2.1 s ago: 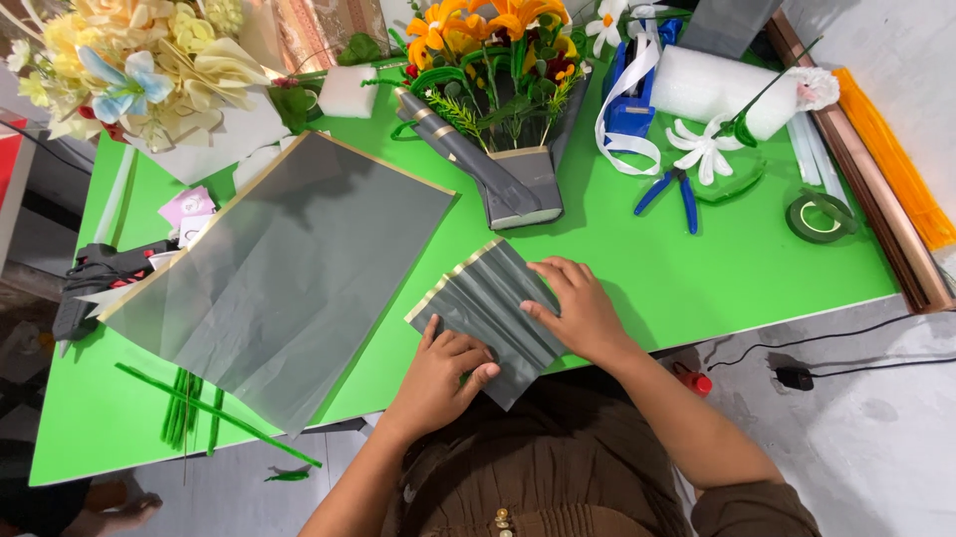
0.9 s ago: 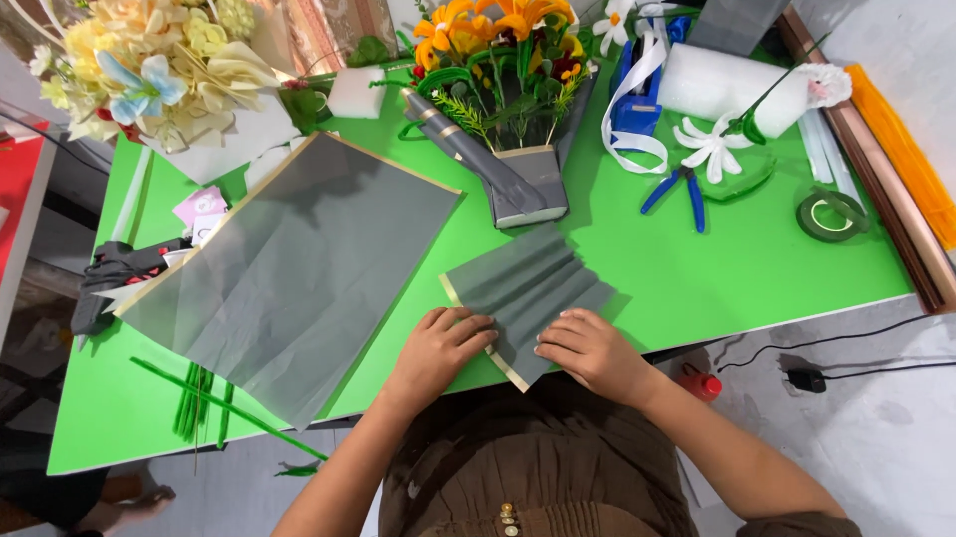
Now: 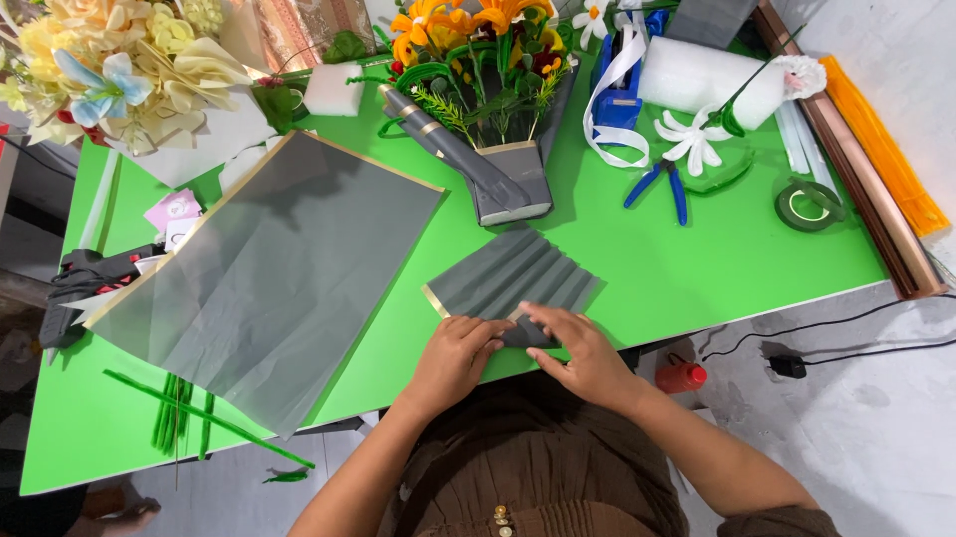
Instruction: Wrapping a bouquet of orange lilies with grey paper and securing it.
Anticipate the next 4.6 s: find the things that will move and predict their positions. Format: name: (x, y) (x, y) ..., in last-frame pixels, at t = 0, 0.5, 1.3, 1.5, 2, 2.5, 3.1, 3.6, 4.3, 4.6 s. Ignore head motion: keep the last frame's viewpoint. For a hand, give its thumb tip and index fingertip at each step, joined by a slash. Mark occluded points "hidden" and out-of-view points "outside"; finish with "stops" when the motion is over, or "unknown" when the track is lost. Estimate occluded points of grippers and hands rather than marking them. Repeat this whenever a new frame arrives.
small grey wrapping paper with gold edge: (515, 286) (514, 286) (480, 316) (484, 310) (496, 295) (489, 290) (482, 294) (477, 293) stops
left hand: (506, 345)/(510, 332) (503, 350)/(503, 324) (440, 329)/(462, 327) (505, 402)/(507, 349) (503, 362)/(495, 361) (495, 353)/(498, 340) (503, 358)/(501, 338) (492, 345)/(491, 332) (480, 326)/(479, 311) (480, 331)/(479, 316)
right hand: (530, 352)/(523, 308) (526, 340)/(518, 318) (528, 375)/(521, 353) (533, 381)/(512, 352) (521, 345)/(511, 325) (511, 367)/(509, 336) (506, 331)/(507, 326) (504, 332)/(504, 323) (504, 315)/(504, 308) (498, 318)/(505, 305)

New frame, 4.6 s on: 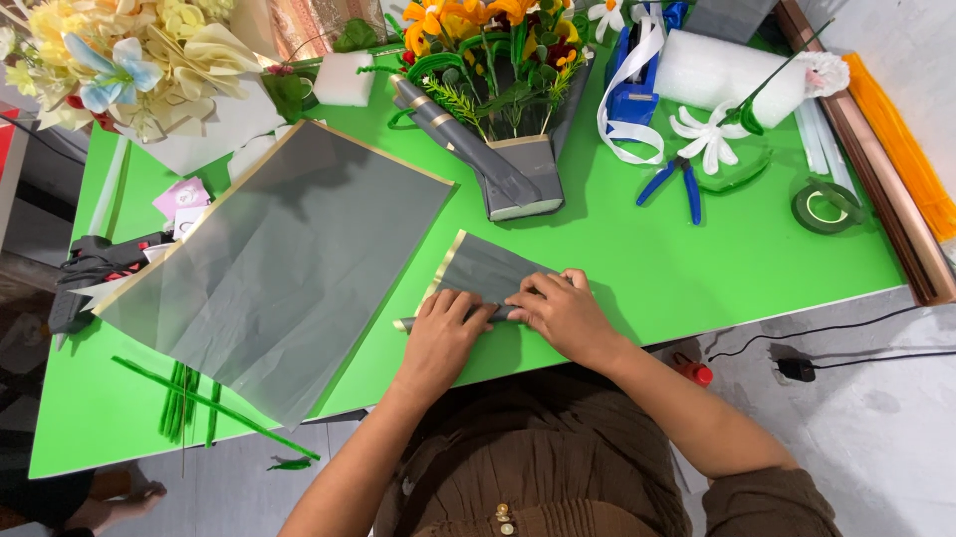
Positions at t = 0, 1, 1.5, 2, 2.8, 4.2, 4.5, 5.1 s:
small grey wrapping paper with gold edge: (481, 288) (488, 270) (468, 277) (476, 252) (440, 154) (491, 167) (508, 184) (519, 185)
left hand: (490, 327)/(489, 312) (444, 304)/(430, 281) (488, 296)/(471, 267) (493, 268)/(469, 247) (472, 184)/(464, 167) (485, 197)/(494, 191) (496, 211)/(503, 209) (500, 219)/(504, 211)
right hand: (509, 314)/(516, 302) (525, 286)/(526, 280) (496, 308)/(501, 291) (495, 295)/(508, 276) (477, 176)/(478, 162) (492, 179)/(496, 153) (499, 174)/(503, 158) (570, 125)/(562, 103)

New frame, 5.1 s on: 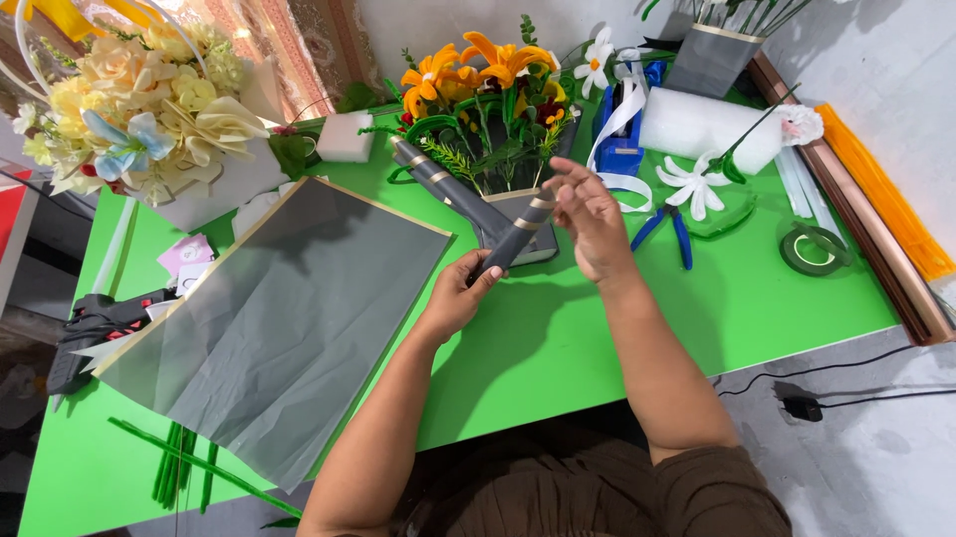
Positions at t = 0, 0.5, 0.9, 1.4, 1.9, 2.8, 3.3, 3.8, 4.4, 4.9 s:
small grey wrapping paper with gold edge: (515, 239) (517, 256) (523, 254) (517, 275) (517, 277) (520, 266) (522, 262) (516, 255) (515, 256) (500, 264)
left hand: (498, 270)/(502, 262) (493, 282)/(497, 273) (492, 285)/(496, 280) (499, 292)/(497, 297) (505, 297)/(519, 257) (509, 296)/(508, 285) (505, 295)/(507, 288) (504, 290)/(503, 281) (505, 283)/(511, 288) (497, 281)/(512, 293)
right hand: (562, 185)/(554, 164) (562, 217)/(565, 180) (577, 203)/(581, 164) (571, 213)/(575, 168) (563, 219)/(565, 177) (559, 214)/(564, 182) (565, 204)/(570, 175) (565, 198)/(563, 174) (581, 184)/(568, 175) (504, 270)/(484, 248)

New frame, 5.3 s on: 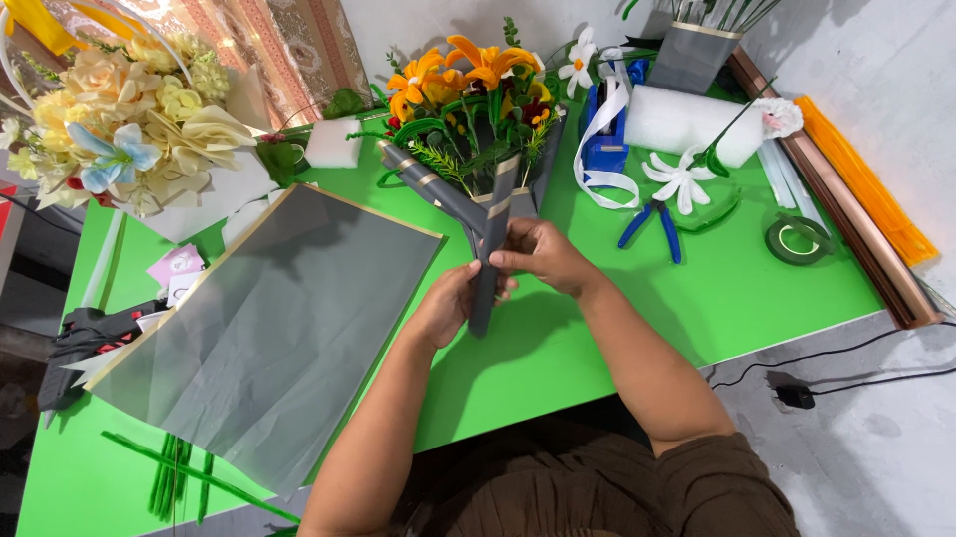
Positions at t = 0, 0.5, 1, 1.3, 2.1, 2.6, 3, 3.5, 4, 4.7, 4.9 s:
small grey wrapping paper with gold edge: (493, 245) (497, 235) (490, 232) (489, 232) (477, 225) (494, 224) stops
left hand: (479, 262)/(504, 269) (492, 257)/(486, 244) (486, 255)/(480, 243) (481, 253)/(478, 241) (471, 251)/(468, 236) (483, 259)/(478, 239) (489, 263)/(479, 240) (499, 267)/(482, 246) (482, 254)/(480, 242) (490, 262)/(479, 236) (488, 261)/(478, 239)
right hand: (491, 263)/(491, 248) (486, 254)/(495, 238) (488, 248)/(490, 226) (490, 244)/(492, 219) (502, 242)/(488, 218) (484, 255)/(485, 234) (486, 256)/(485, 229) (488, 254)/(491, 235) (487, 251)/(489, 230) (489, 246)/(494, 230) (484, 251)/(486, 228)

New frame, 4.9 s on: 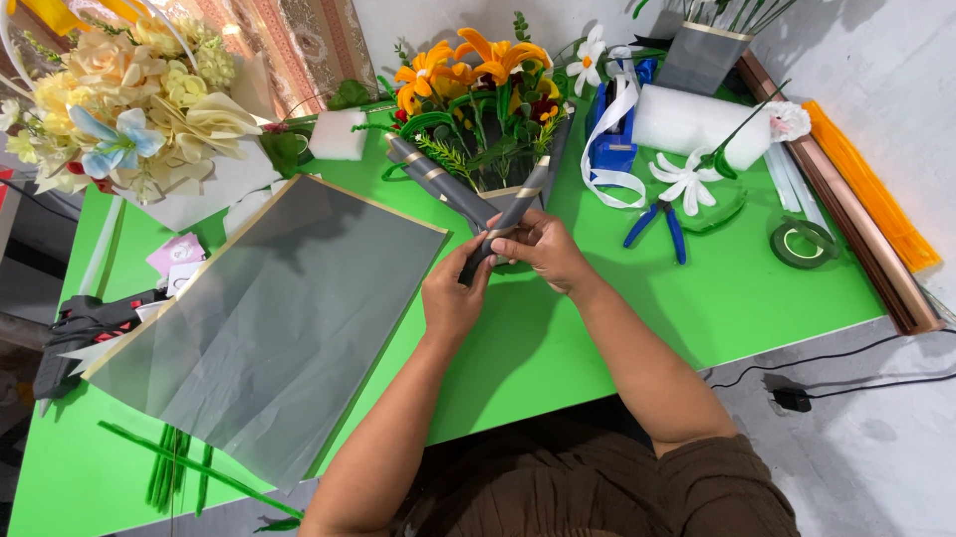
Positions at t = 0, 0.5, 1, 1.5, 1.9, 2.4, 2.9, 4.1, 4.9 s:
small grey wrapping paper with gold edge: (506, 221) (508, 221) (529, 208) (540, 183) (538, 181) (539, 185) (529, 198) (478, 209) (479, 209)
left hand: (493, 258)/(483, 235) (498, 261)/(493, 249) (481, 257)/(487, 234) (547, 269)/(536, 213) (552, 268)/(537, 213) (541, 267)/(528, 226) (490, 219)/(500, 199) (487, 218)/(482, 210) (489, 218)/(484, 213)
right hand: (489, 248)/(491, 224) (489, 254)/(491, 232) (533, 185)/(546, 190) (532, 180)/(547, 187) (530, 180)/(544, 186) (529, 177)/(540, 181) (520, 220)/(519, 199) (609, 136)/(616, 140) (607, 155)/(610, 162)

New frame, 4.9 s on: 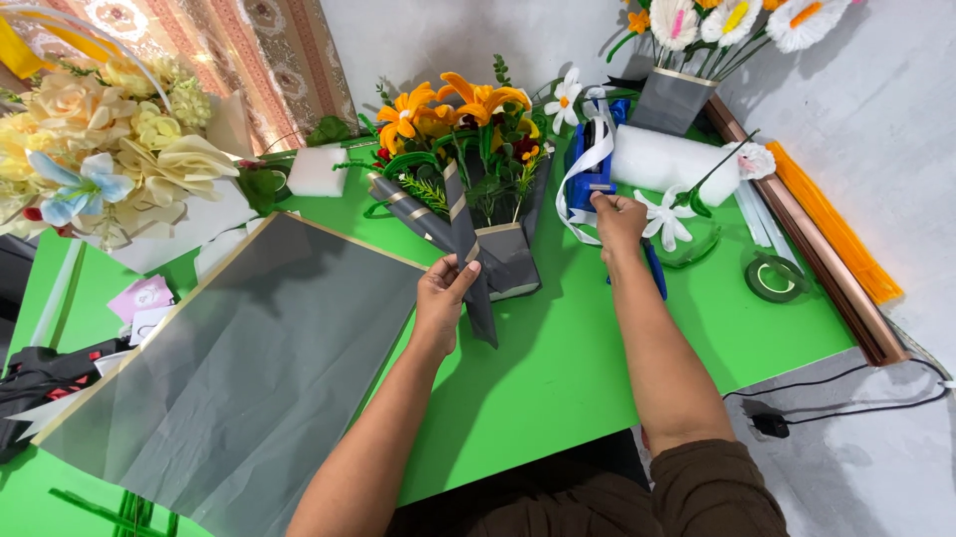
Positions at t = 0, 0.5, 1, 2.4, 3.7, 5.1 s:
small grey wrapping paper with gold edge: (468, 252) (465, 246) (471, 248) (484, 235) (488, 238) (480, 250)
piece of clear tape: hidden (617, 205) (489, 226) hidden hidden hidden
right hand: (590, 194)/(593, 200) (605, 200)/(609, 203) (503, 243)/(490, 222) (483, 263)/(490, 238) (491, 274)/(492, 242) (485, 266)/(495, 241)

